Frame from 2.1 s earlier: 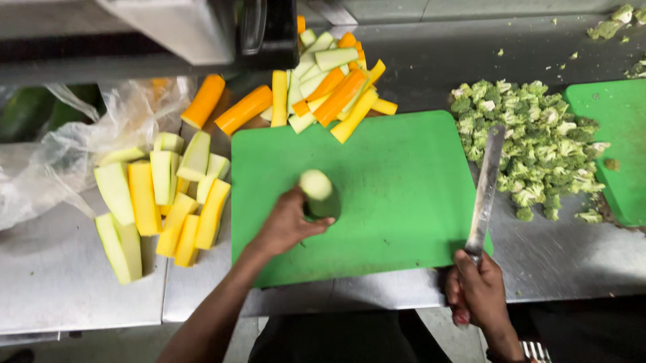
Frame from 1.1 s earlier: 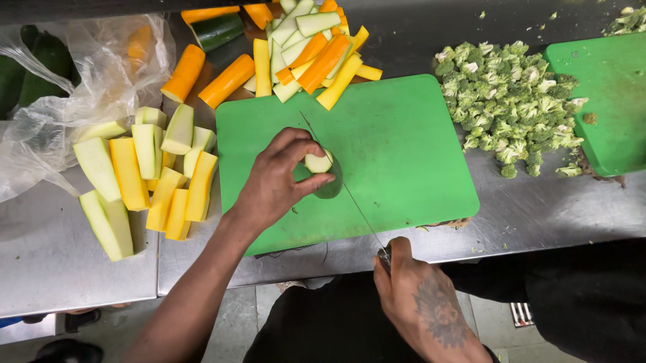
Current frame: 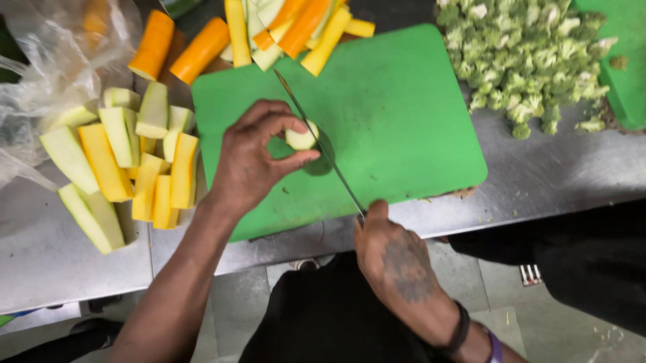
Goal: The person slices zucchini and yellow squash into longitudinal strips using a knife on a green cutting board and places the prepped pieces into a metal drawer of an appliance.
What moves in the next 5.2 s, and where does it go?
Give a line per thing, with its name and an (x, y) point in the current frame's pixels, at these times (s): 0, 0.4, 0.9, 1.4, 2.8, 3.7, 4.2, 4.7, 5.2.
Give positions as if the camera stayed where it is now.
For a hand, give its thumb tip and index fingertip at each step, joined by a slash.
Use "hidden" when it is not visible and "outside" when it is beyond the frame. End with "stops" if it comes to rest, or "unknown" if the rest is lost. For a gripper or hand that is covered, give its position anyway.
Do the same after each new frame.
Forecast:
long kitchen knife: (333, 166) (333, 171) (338, 175) (366, 189) (330, 161) (337, 190) (367, 181) (356, 183) (332, 168)
left hand: (315, 159)/(299, 130) (313, 158)/(297, 129) (310, 154)/(296, 127) (309, 161)/(309, 122) (308, 146)/(299, 126) (305, 149)/(298, 128) (314, 164)/(308, 124) (310, 162)/(309, 132) (308, 161)/(304, 132)
right hand: (355, 225)/(373, 205) (354, 223)/(371, 225) (355, 225)/(368, 212) (378, 235)/(392, 249) (346, 217)/(367, 216) (358, 240)/(371, 244) (374, 225)/(389, 238) (367, 238)/(394, 243) (344, 217)/(365, 216)

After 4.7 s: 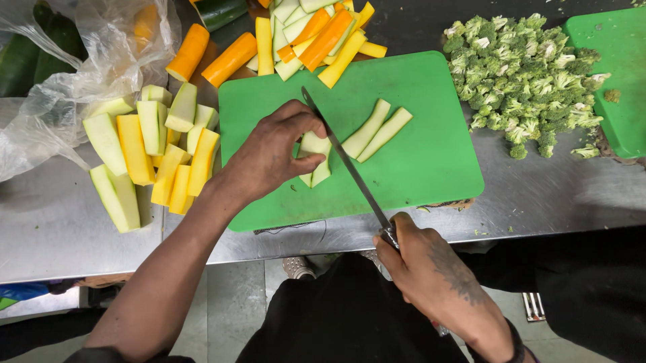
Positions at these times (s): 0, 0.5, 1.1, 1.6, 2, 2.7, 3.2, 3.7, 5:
long kitchen knife: (361, 184) (340, 170) (333, 172) (332, 173) (343, 190) (351, 180) (335, 176) (329, 177) (353, 178)
green zucchini piece: (315, 156) (311, 153) (309, 150) (308, 152) (305, 151) (303, 154) (302, 155) (303, 154) (295, 155)
left hand: (320, 162)/(322, 134) (318, 161)/(317, 134) (321, 158)/(316, 132) (321, 158)/(316, 131) (317, 158)/(314, 132) (312, 163)/(305, 137) (312, 165)/(306, 139) (312, 164)/(303, 139) (302, 163)/(292, 134)
right hand: (369, 235)/(394, 243) (349, 216)/(368, 217) (336, 213)/(352, 215) (338, 211)/(354, 213) (355, 231)/(368, 237) (364, 237)/(388, 232) (350, 233)/(372, 238) (342, 225)/(358, 228) (365, 226)/(378, 230)

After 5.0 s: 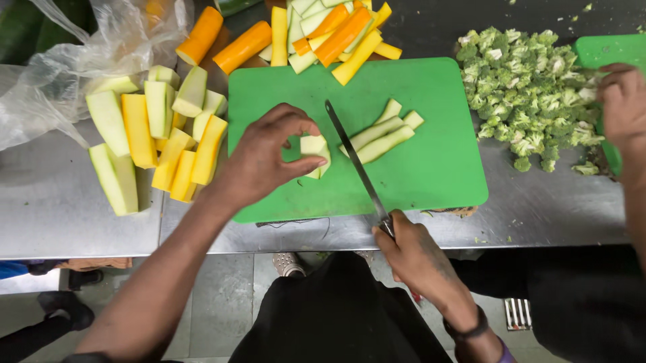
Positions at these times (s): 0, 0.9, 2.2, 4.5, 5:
long kitchen knife: (365, 182) (338, 170) (350, 186) (478, 150) (483, 156)
green zucchini piece: (315, 155) (314, 155) (300, 166) (168, 125) (169, 139)
yellow squash piece: (242, 46) (242, 46) (242, 46) (242, 46) (264, 28)
left hand: (321, 163)/(314, 134) (317, 158)/(312, 138) (295, 183)/(285, 162) (188, 147)/(161, 106) (256, 44)/(244, 12)
right hand: (375, 229)/(386, 234) (360, 220)/(376, 219) (366, 234)/(376, 242) (444, 208)/(446, 198) (452, 205)/(454, 192)

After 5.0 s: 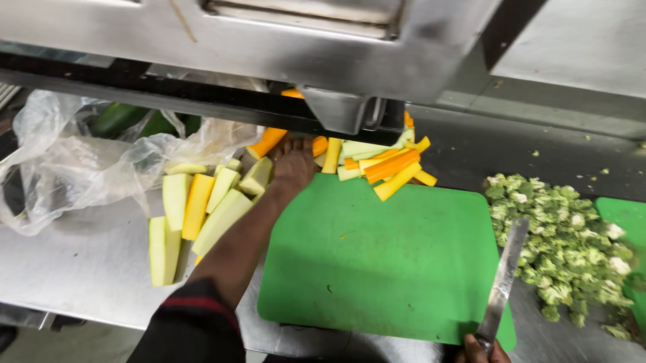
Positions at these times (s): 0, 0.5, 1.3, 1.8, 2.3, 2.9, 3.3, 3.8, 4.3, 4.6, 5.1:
long kitchen knife: (502, 290) (501, 298) (403, 296) (389, 303) (381, 277) (378, 273) (374, 286) (397, 304) (399, 298) (393, 291) (384, 273)
yellow squash piece: (317, 146) (383, 254) (373, 256) (373, 255) (374, 255) (371, 252) (369, 252) stops
left hand: (309, 157)/(305, 134) (370, 266)/(384, 234) (372, 273)/(375, 245) (373, 270)/(372, 247) (371, 269)/(372, 247) (369, 264)/(370, 242) (367, 263)/(368, 242) (361, 259)/(365, 236) (362, 250)/(364, 232) stops
right hand: (469, 338)/(472, 323) (471, 339)/(470, 354) (406, 358)/(422, 361) outside (383, 329)/(394, 339) (379, 324)/(390, 334) (378, 336)/(389, 342) (401, 359)/outside outside (411, 353)/outside (398, 328)/(410, 327)

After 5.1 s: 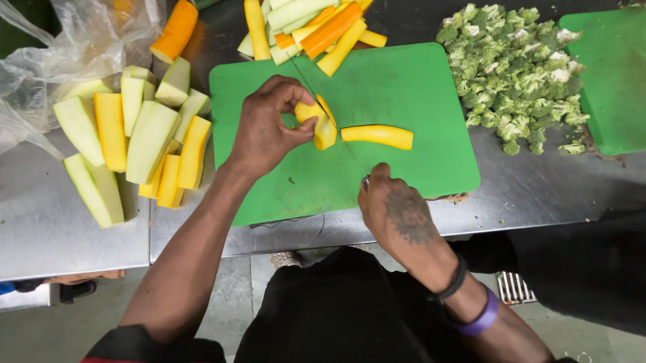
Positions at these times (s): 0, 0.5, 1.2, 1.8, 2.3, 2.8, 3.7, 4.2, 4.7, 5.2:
long kitchen knife: (343, 141) (343, 148) (359, 179) (356, 183) (363, 156) (359, 149) (338, 134) (336, 140) (337, 153) (339, 172)
left hand: (314, 125)/(307, 102) (312, 122)/(303, 100) (303, 121)/(303, 100) (325, 113)/(315, 91) (322, 119)/(313, 101) (320, 121)/(313, 100) (318, 126)/(313, 105) stops
right hand: (367, 190)/(379, 187) (359, 198)/(374, 200) (370, 226)/(380, 235) (371, 231)/(386, 228) (375, 206)/(392, 213) (378, 208)/(400, 213) (350, 182)/(372, 188) (350, 190)/(369, 194) (346, 194)/(362, 199) (349, 213)/(363, 217)

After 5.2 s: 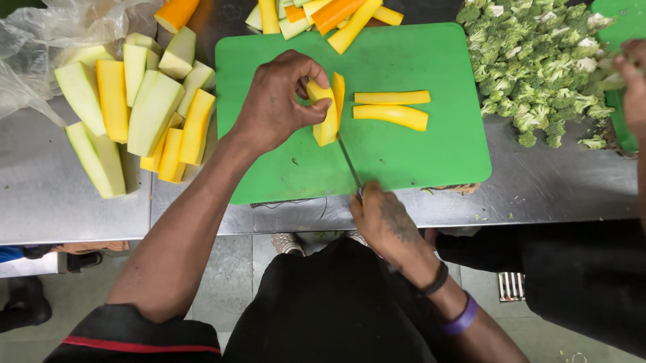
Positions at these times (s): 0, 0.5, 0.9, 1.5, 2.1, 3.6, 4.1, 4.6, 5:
long kitchen knife: (346, 156) (374, 159) (370, 167) (385, 160) (361, 138) (338, 151) (337, 154) (343, 166) (398, 140)
yellow squash piece: (323, 113) (337, 118) (337, 115) (338, 122) (334, 120) (330, 123) (328, 117) (314, 122) (265, 149)
left hand: (326, 105)/(320, 84) (340, 118)/(347, 94) (349, 117)/(358, 86) (345, 125)/(345, 105) (342, 126)/(344, 106) (338, 121)/(338, 99) (336, 121)/(336, 99) (318, 125)/(319, 104) (238, 174)/(232, 154)
right hand: (354, 199)/(369, 203) (380, 203)/(391, 215) (377, 207)/(387, 218) (389, 216)/(412, 229) (362, 194)/(377, 205) (331, 188)/(344, 198) (338, 195)/(355, 197) (354, 211)/(371, 197) (399, 197)/(398, 180)

